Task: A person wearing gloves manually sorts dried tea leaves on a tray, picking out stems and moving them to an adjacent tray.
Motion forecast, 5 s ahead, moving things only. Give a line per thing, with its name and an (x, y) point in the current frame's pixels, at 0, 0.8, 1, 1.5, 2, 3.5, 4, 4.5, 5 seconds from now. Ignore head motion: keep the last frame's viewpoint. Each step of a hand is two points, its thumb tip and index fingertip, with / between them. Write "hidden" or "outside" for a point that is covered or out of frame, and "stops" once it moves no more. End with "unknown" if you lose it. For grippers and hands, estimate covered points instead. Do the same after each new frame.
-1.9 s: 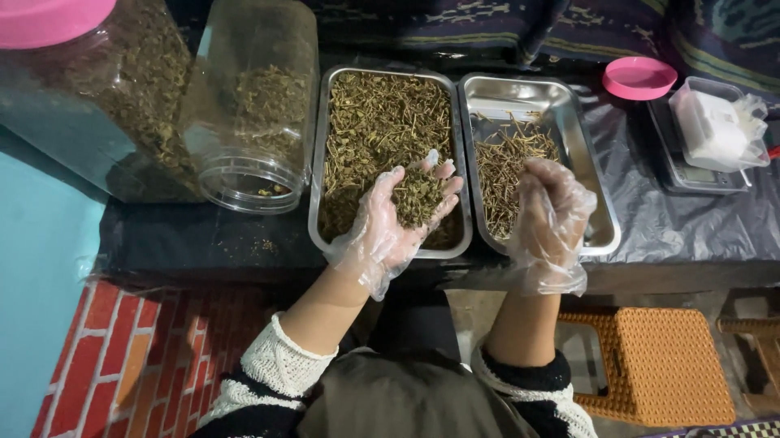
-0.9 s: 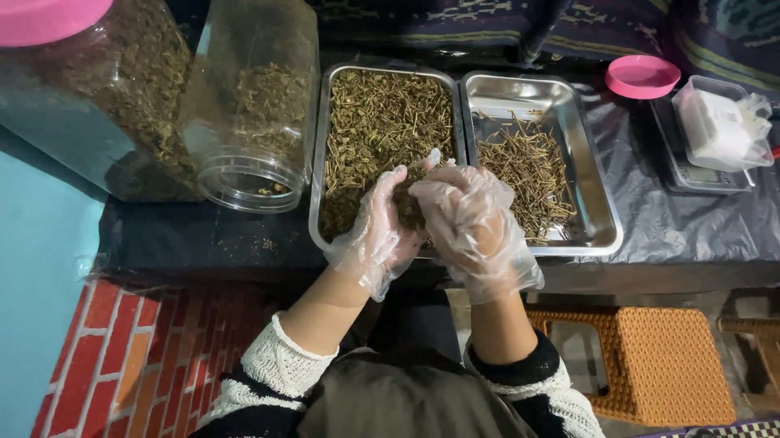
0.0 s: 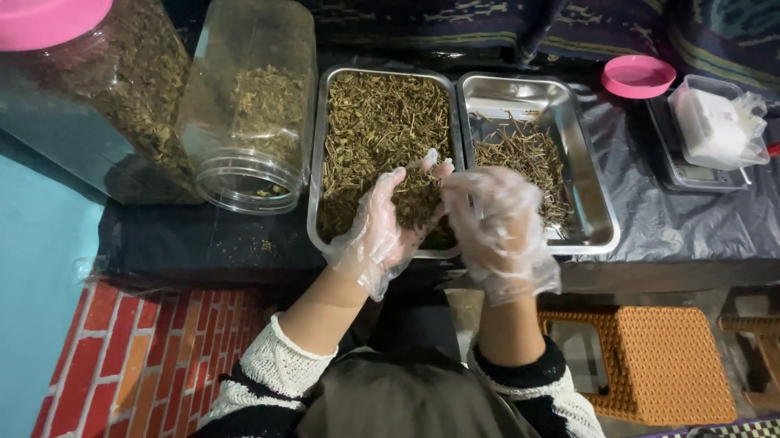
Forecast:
handful of dried tea leaves: (416, 198) (416, 199) (414, 197) (412, 194) (396, 190) (385, 188) (360, 179) (364, 190) (368, 193)
left hand: (406, 172)/(432, 163) (402, 174)/(426, 164) (399, 171)/(429, 162) (396, 168)/(422, 162) (377, 165)/(399, 158) (362, 166)/(386, 153) (343, 156)/(364, 142) (351, 165)/(370, 156) (352, 165)/(372, 157)
right hand: (454, 190)/(463, 166) (456, 179)/(449, 181) (495, 177)/(492, 175) (531, 184)/(534, 170) (451, 200)/(461, 178) (402, 207)/(407, 184) (385, 191)/(382, 176) (374, 205)/(376, 172) (390, 188)/(378, 169)

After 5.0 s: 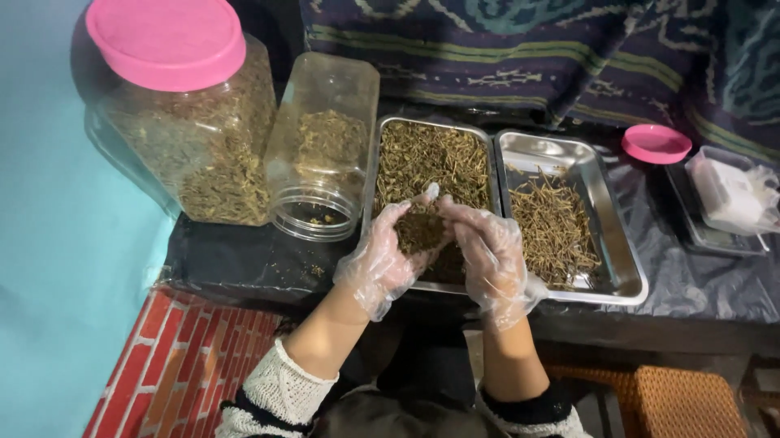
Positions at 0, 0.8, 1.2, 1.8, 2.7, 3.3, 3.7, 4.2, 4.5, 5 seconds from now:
handful of dried tea leaves: (419, 229) (420, 222) (416, 219) (410, 219) (411, 220) (408, 217) (409, 217) (408, 223) (410, 224) (421, 224)
left hand: (407, 203)/(426, 197) (409, 199)/(429, 192) (404, 191)/(423, 186) (397, 191)/(416, 186) (397, 189)/(416, 185) (394, 191)/(411, 188) (395, 193)/(413, 189) (400, 201)/(427, 185) (404, 200)/(432, 184) (407, 202)/(432, 188)
right hand: (452, 225)/(442, 208) (456, 230)/(453, 222) (437, 236)/(438, 225) (475, 225)/(473, 222) (437, 232)/(434, 219) (538, 227)/(535, 229) (455, 229)/(457, 205) (426, 225)/(426, 206) (427, 219)/(423, 208) (475, 218)/(469, 193)

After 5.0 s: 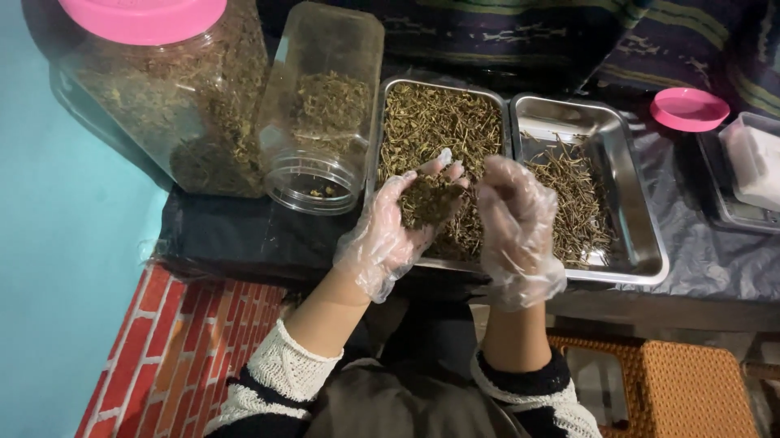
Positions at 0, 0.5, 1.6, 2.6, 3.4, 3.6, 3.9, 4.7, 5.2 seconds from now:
right hand: (488, 196)/(482, 169) (557, 207)/(553, 193) (489, 194)/(479, 193) (472, 218)/(462, 224) (468, 220)/(467, 226) (466, 216)/(464, 223) (462, 224)/(456, 220) (549, 190)/(551, 178) (438, 184)/(437, 177)

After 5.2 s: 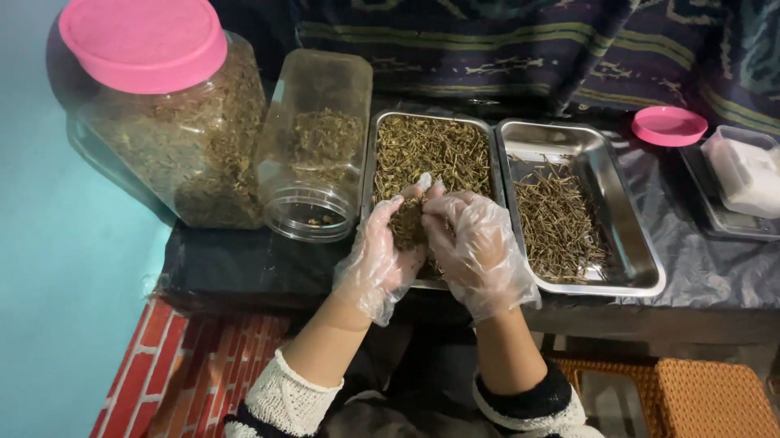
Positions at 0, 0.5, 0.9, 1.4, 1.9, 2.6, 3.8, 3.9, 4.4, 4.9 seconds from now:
right hand: (425, 211)/(425, 204) (480, 206)/(474, 205) (447, 216)/(450, 218) (514, 219)/(511, 206) (492, 229)/(488, 216) (441, 227)/(435, 227) (517, 213)/(516, 204) (463, 232)/(456, 223) (409, 232)/(409, 220) (443, 227)/(436, 220)

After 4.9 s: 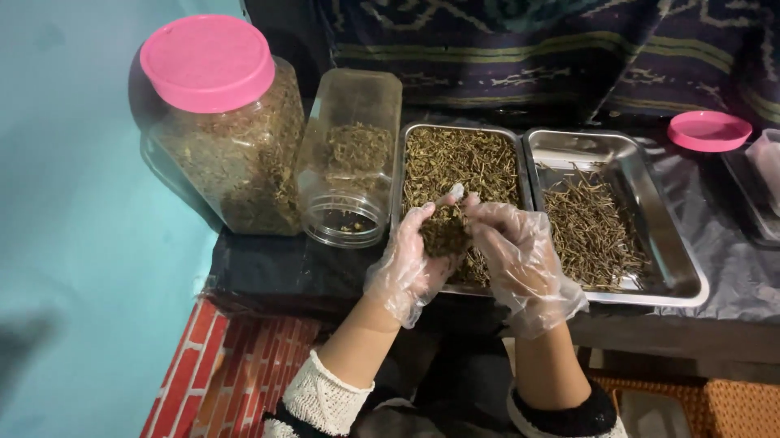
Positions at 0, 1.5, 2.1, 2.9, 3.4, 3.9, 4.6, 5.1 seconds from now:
left hand: (433, 207)/(455, 197) (434, 206)/(454, 196) (432, 205)/(450, 201) (450, 215)/(471, 205) (433, 206)/(454, 198) (434, 203)/(454, 198) (432, 205)/(458, 199) (437, 205)/(461, 194)
right hand: (475, 232)/(468, 225) (468, 243)/(459, 234) (559, 204)/(571, 196) (444, 232)/(445, 227) (501, 224)/(494, 226) (493, 250)/(504, 223) (473, 222)/(466, 217) (461, 245)/(459, 230)

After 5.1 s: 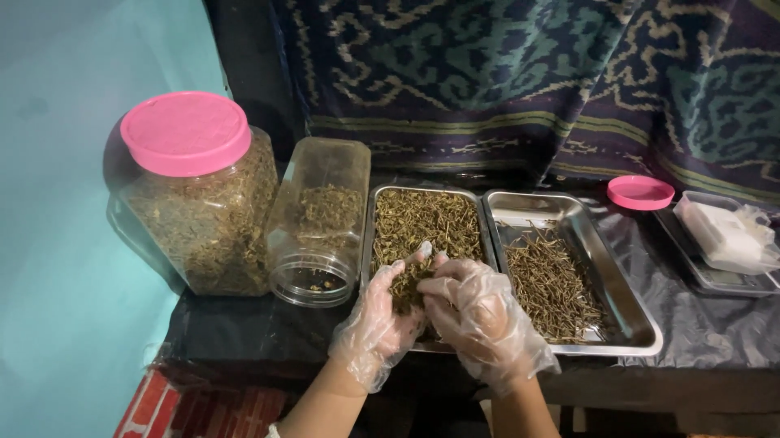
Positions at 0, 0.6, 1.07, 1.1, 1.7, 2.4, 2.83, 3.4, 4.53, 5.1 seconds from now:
right hand: (427, 299)/(424, 284) (422, 292)/(416, 290) (445, 269)/(448, 305) (453, 268)/(452, 301) (514, 275)/(515, 267) (430, 294)/(429, 280) (426, 292)/(428, 269) (462, 287)/(455, 289) (455, 289)/(446, 290) (420, 299)/(427, 281)

